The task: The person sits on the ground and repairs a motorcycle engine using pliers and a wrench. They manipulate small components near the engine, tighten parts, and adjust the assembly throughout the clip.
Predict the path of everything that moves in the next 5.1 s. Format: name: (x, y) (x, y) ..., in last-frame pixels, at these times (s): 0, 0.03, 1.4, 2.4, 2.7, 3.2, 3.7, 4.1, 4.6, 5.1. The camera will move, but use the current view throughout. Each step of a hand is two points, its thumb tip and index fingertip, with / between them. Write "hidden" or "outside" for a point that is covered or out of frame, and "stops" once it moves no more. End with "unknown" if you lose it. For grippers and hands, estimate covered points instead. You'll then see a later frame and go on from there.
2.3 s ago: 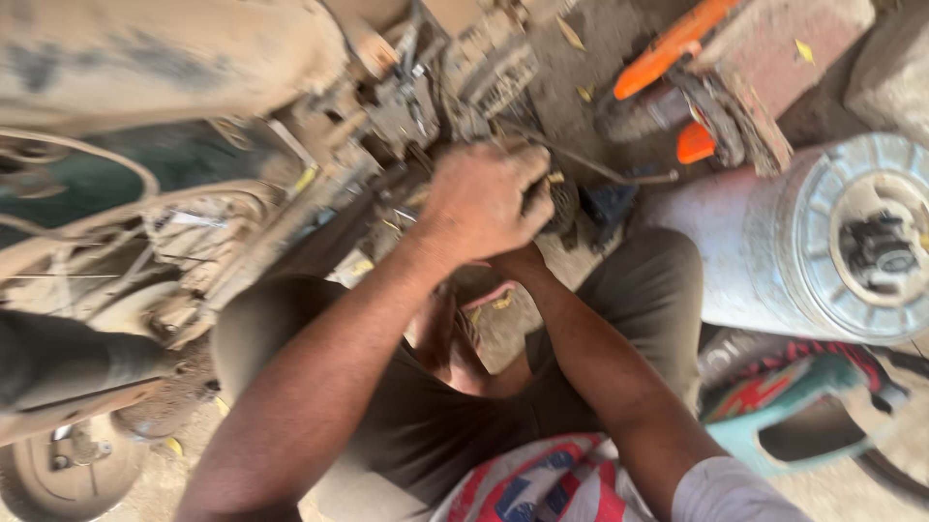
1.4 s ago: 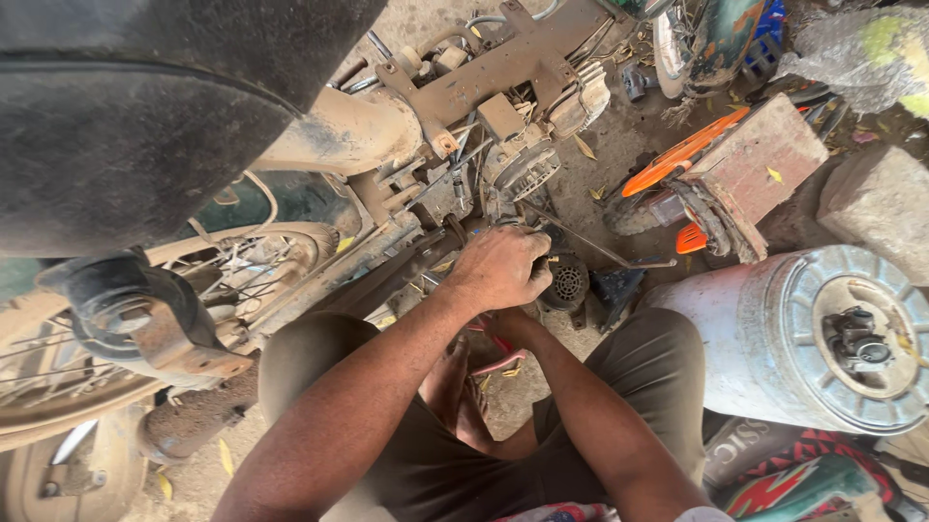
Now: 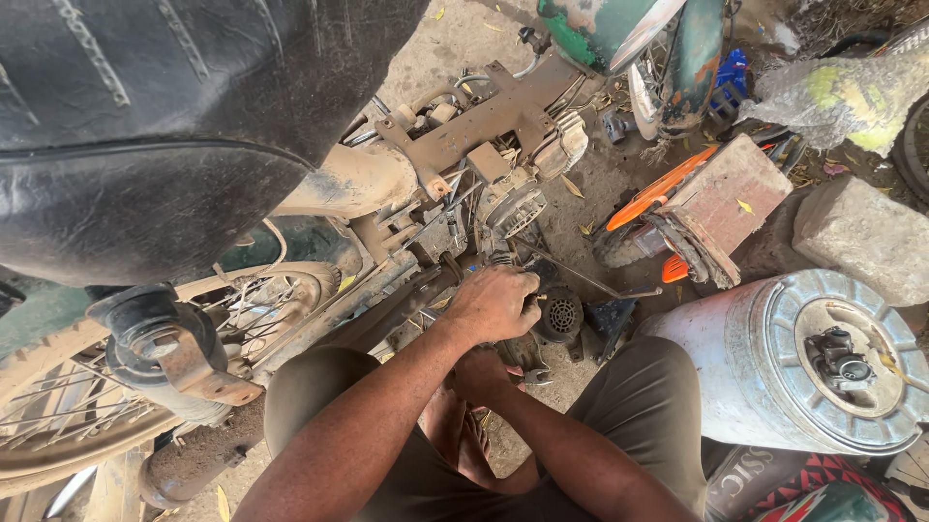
small metal engine part: (533, 299) (533, 298) (515, 297) (517, 300) (518, 305) (518, 305) (524, 307) (518, 303) (507, 291) (504, 292)
left hand: (531, 309)/(521, 299) (531, 308)/(521, 299) (518, 310)/(514, 289) (521, 311)/(517, 291) (520, 315)/(512, 300) (519, 316)/(512, 300) (526, 316)/(513, 306) (520, 314)/(511, 301) (512, 304)/(508, 283) (506, 305)/(501, 290)
right hand: (445, 378)/(455, 362) (446, 378)/(457, 364) (473, 384)/(463, 354) (474, 406)/(466, 386) (471, 406)/(473, 394) (463, 396)/(453, 387) (429, 395)/(436, 384) (402, 370)/(407, 352) (447, 377)/(465, 367) (457, 391)/(465, 383)

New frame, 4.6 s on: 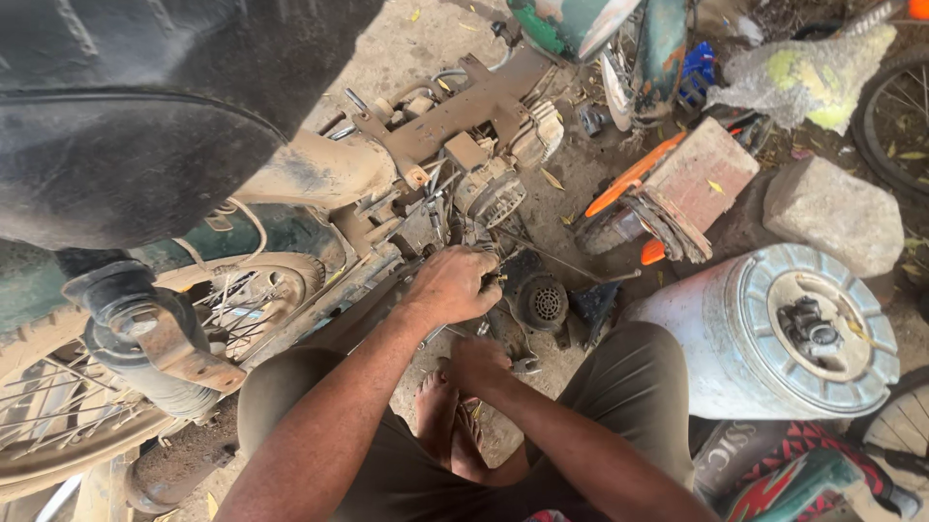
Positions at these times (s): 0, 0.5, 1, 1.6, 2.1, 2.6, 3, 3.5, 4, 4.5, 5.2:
red-handled screwdriver: hidden hidden hidden hidden hidden hidden hidden hidden (485, 367) (506, 353) (504, 349)
small metal engine part: (492, 280) (489, 282) (493, 290) (490, 294) (498, 291) (495, 291) (493, 292) (487, 285) (479, 288) (491, 302) (487, 299)
left hand: (497, 292)/(492, 272) (491, 294)/(486, 281) (495, 302)/(488, 286) (491, 303)/(479, 294) (498, 299)/(486, 293) (503, 305)/(497, 288) (498, 302)/(490, 287) (493, 294)/(490, 277) (486, 297)/(475, 281) (490, 310)/(485, 288) (481, 311)/(484, 278)
right hand: (437, 370)/(454, 360) (448, 385)/(456, 377) (445, 372)/(453, 362) (443, 370)/(449, 366) (431, 380)/(431, 372) (427, 378)/(426, 367) (434, 380)/(432, 372) (431, 370)/(430, 374) (460, 310)/(464, 317) (492, 300)/(487, 299) (493, 294)/(487, 305)

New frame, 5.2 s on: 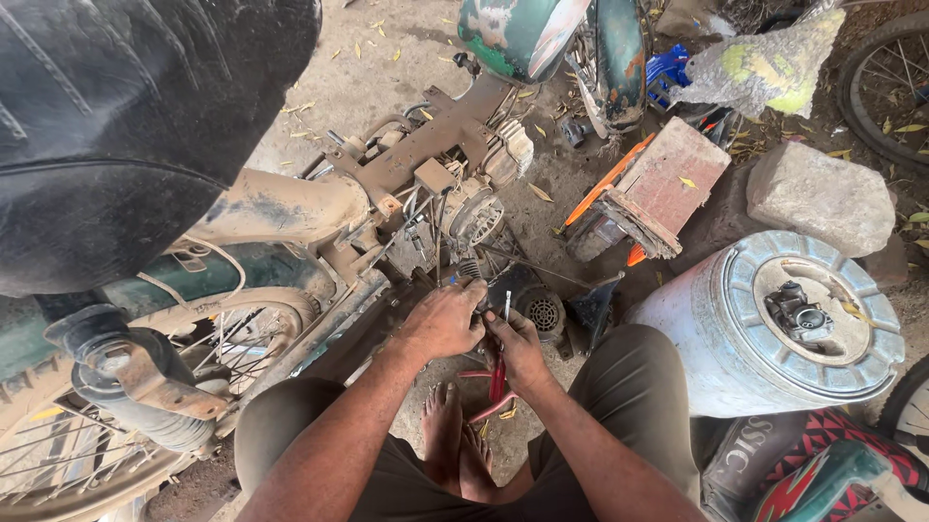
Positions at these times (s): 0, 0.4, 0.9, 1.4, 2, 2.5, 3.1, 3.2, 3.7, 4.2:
red-handled screwdriver: (501, 362) (492, 375) (502, 360) (501, 360) (502, 363) (509, 354) (491, 366) (484, 370) (497, 346) (521, 347)
small metal engine part: (480, 315) (471, 326) (482, 322) (480, 324) (480, 326) (492, 320) (473, 333) (468, 331) (481, 314) (489, 311)
left hand: (475, 327)/(476, 295) (468, 334)/(469, 307) (478, 333)/(476, 304) (475, 334)/(475, 305) (476, 333)/(471, 318) (488, 335)/(478, 319) (469, 339)/(463, 326) (468, 336)/(464, 316) (482, 321)/(476, 308) (483, 324)/(479, 299)
right hand: (486, 310)/(481, 321) (476, 320)/(468, 317) (485, 317)/(481, 328) (485, 321)/(481, 334) (482, 323)/(478, 333) (489, 312)/(483, 318) (473, 324)/(464, 320) (470, 323)/(459, 324) (485, 304)/(476, 312) (507, 313)/(506, 318)

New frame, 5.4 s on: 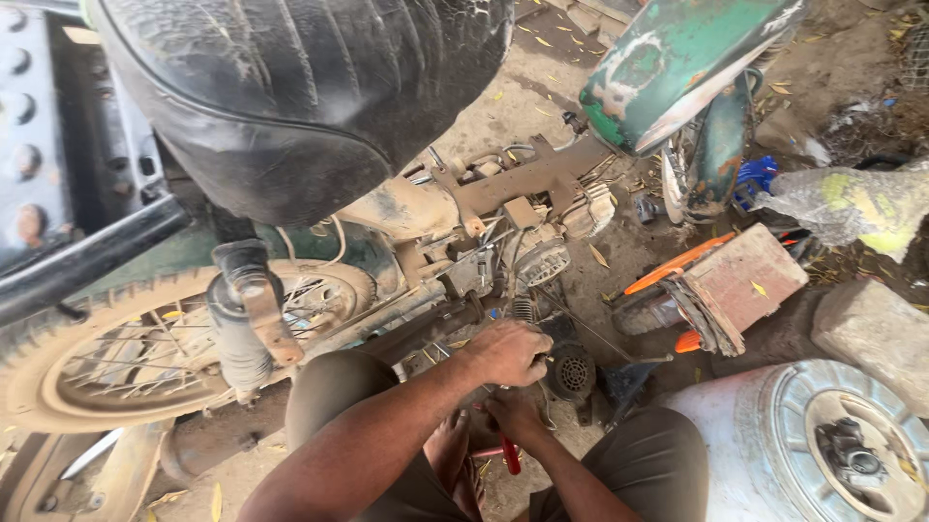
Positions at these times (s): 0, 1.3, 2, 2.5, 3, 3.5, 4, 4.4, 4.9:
small metal engine part: (543, 358) (561, 343) (527, 354) (526, 346) (529, 352) (543, 352) (566, 339) stops
left hand: (537, 367)/(534, 356) (556, 355)/(550, 342) (520, 364)/(511, 358) (523, 359)/(519, 340) (526, 360)/(523, 353) (538, 363)/(543, 346) (559, 355)/(570, 335) (556, 355)/(568, 337) (558, 356)/(557, 337)
right hand: (481, 394)/(478, 401) (469, 401)/(471, 391) (492, 389)/(494, 389) (542, 340)/(527, 356) (543, 341)/(527, 362) (554, 339)/(539, 358) (574, 326)/(559, 329) (572, 327)/(557, 323) (558, 338)/(555, 329)

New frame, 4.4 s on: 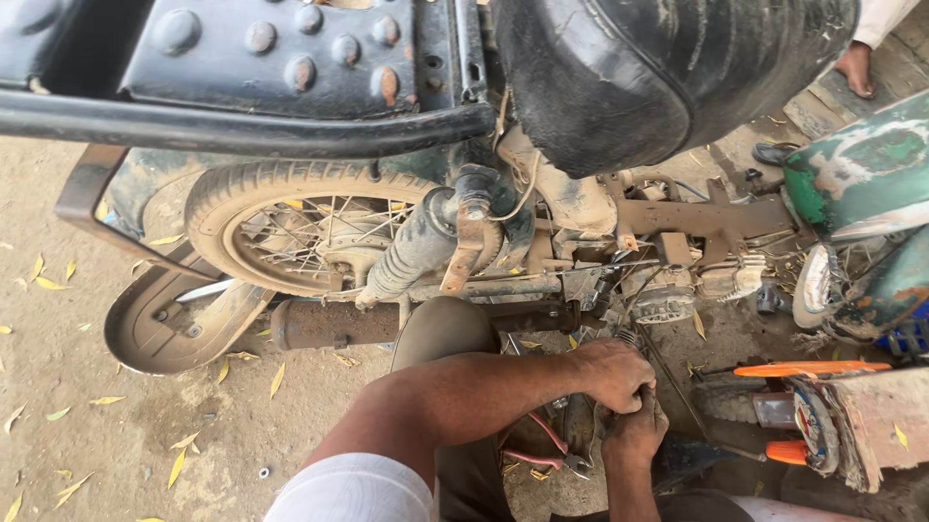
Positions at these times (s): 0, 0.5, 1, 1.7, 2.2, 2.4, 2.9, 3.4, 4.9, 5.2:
small metal engine part: (640, 391) (645, 393) (613, 394) (606, 395) (600, 393) (602, 397) (610, 393) (617, 390) (590, 398) (608, 404)
left hand: (628, 401)/(645, 390) (631, 403)/(636, 384) (613, 403)/(621, 374) (602, 401)/(610, 367) (591, 401)/(601, 385) (595, 401)/(600, 388) (592, 398)/(592, 385) (601, 394)/(602, 383) (579, 391)/(579, 388) (592, 391)/(597, 392)
right hand: (650, 382)/(636, 371) (628, 386)/(627, 376) (629, 389)/(608, 392) (608, 387)/(594, 387) (603, 395)/(586, 399) (611, 394)/(593, 406) (620, 394)/(617, 404) (595, 398)/(623, 374) (597, 404)/(594, 398) (589, 406)/(587, 404)

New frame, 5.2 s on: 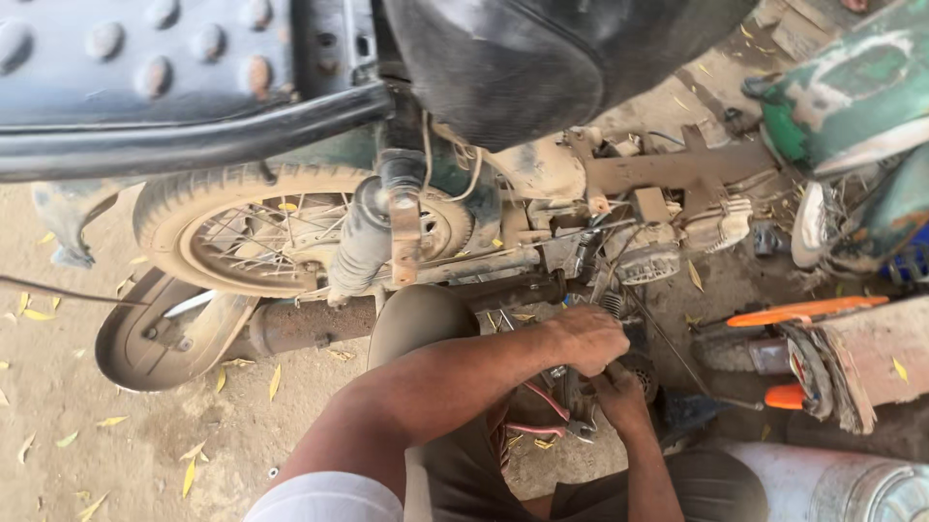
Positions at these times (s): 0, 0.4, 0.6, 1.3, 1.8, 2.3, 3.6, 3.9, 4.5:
small metal engine part: (607, 367) (610, 364) (602, 369) (593, 347) (574, 347) hidden hidden hidden hidden
left hand: (588, 357)/(593, 357) (592, 356)/(596, 358) (586, 360)/(593, 360) (583, 358)/(583, 342) (560, 352)/(568, 347) (533, 324)/(530, 305) unknown
right hand: (590, 370)/(588, 368) (589, 368)/(586, 367) (585, 375)/(581, 366) outside (597, 392)/(602, 385) (562, 366)/(573, 368) (630, 369)/(630, 369) (527, 383)/(539, 382) (557, 407)/(559, 401)

